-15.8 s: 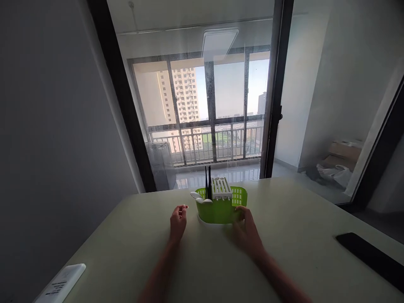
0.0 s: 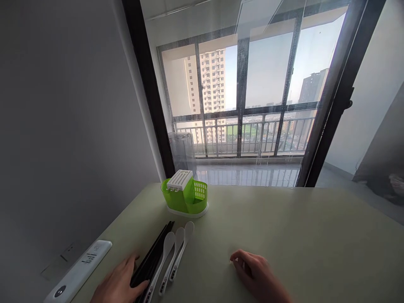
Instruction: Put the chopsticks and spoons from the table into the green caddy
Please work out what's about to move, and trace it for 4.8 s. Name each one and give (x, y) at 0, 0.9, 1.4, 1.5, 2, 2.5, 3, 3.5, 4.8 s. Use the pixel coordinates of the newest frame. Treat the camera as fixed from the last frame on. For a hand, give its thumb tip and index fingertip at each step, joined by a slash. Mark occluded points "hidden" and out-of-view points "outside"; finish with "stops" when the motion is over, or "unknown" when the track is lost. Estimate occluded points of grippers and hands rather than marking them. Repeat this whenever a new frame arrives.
bundle of black chopsticks: hidden (146, 263) (143, 260) (141, 259) (139, 258) (198, 259) (221, 235) (233, 259) (234, 269)
right hand: (234, 260)/(232, 266) (234, 260)/(232, 267) (234, 260)/(231, 266) (234, 261)/(232, 267) (234, 260)/(232, 266) (236, 255)/(236, 263) (237, 253)/(236, 261) (267, 231)/(264, 216) (250, 244)/(251, 227)

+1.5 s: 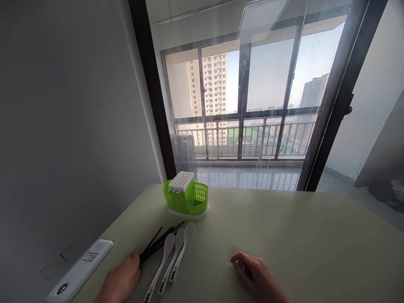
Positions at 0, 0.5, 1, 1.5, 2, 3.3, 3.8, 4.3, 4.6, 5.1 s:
bundle of black chopsticks: (142, 258) (140, 257) (198, 260) (221, 236) (232, 261) (234, 272) (223, 270) (231, 273) stops
left hand: (132, 271)/(139, 262) (140, 263)/(141, 260) (211, 259)/(203, 277) (233, 235)/(225, 253) (240, 262)/(236, 268) (223, 280)/(229, 269) (218, 278)/(220, 261) (224, 283)/(226, 269) (228, 283)/(224, 263) (182, 256)/(167, 242)
right hand: (234, 263)/(232, 269) (234, 262)/(232, 268) (236, 257)/(235, 265) (237, 255)/(235, 262) (267, 234)/(265, 219) (250, 246)/(251, 229) (249, 247)/(248, 231) (248, 250)/(245, 237) stops

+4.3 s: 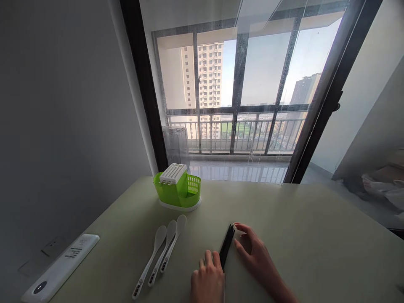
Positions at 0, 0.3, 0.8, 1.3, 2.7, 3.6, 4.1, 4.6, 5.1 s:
green utensil caddy: (177, 189) (177, 189) (177, 189) (177, 189) (177, 189) (180, 189) (229, 192) (239, 195) (239, 195)
bunch of white spoons: (162, 252) (162, 252) (165, 249) (172, 246) (253, 258) (261, 269) stops
left hand: (214, 272)/(216, 259) (218, 272)/(214, 253) (172, 248)/(157, 236) (172, 245)/(173, 244) (269, 269)/(257, 236) (177, 171)/(179, 170) (241, 183)/(234, 174) (233, 186)/(233, 177) (186, 202)/(193, 210)
right hand: (237, 240)/(235, 228) (238, 239)/(235, 229) (239, 239)/(236, 230) (239, 239)/(236, 230) (251, 223)/(246, 223) (250, 224)/(244, 224) (249, 229)/(243, 230) (250, 234)/(243, 237) (250, 236)/(245, 244)

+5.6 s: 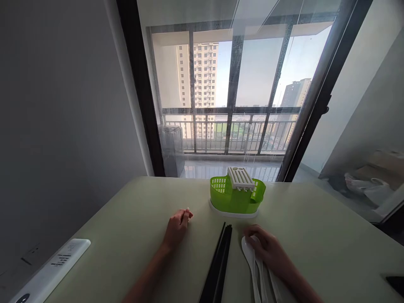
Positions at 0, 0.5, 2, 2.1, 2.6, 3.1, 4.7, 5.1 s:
pair of black chopsticks: hidden hidden hidden hidden (226, 254) hidden hidden (229, 157)
left hand: (190, 209)/(193, 218) (193, 217)/(195, 224) (205, 232)/(202, 236) (204, 232)/(202, 236) (201, 233)/(201, 237) (201, 220)/(201, 224) stops
right hand: (249, 236)/(246, 237) (252, 232)/(249, 231) (239, 242)/(235, 246) (236, 256)/(236, 264) (227, 253)/(229, 263) unknown

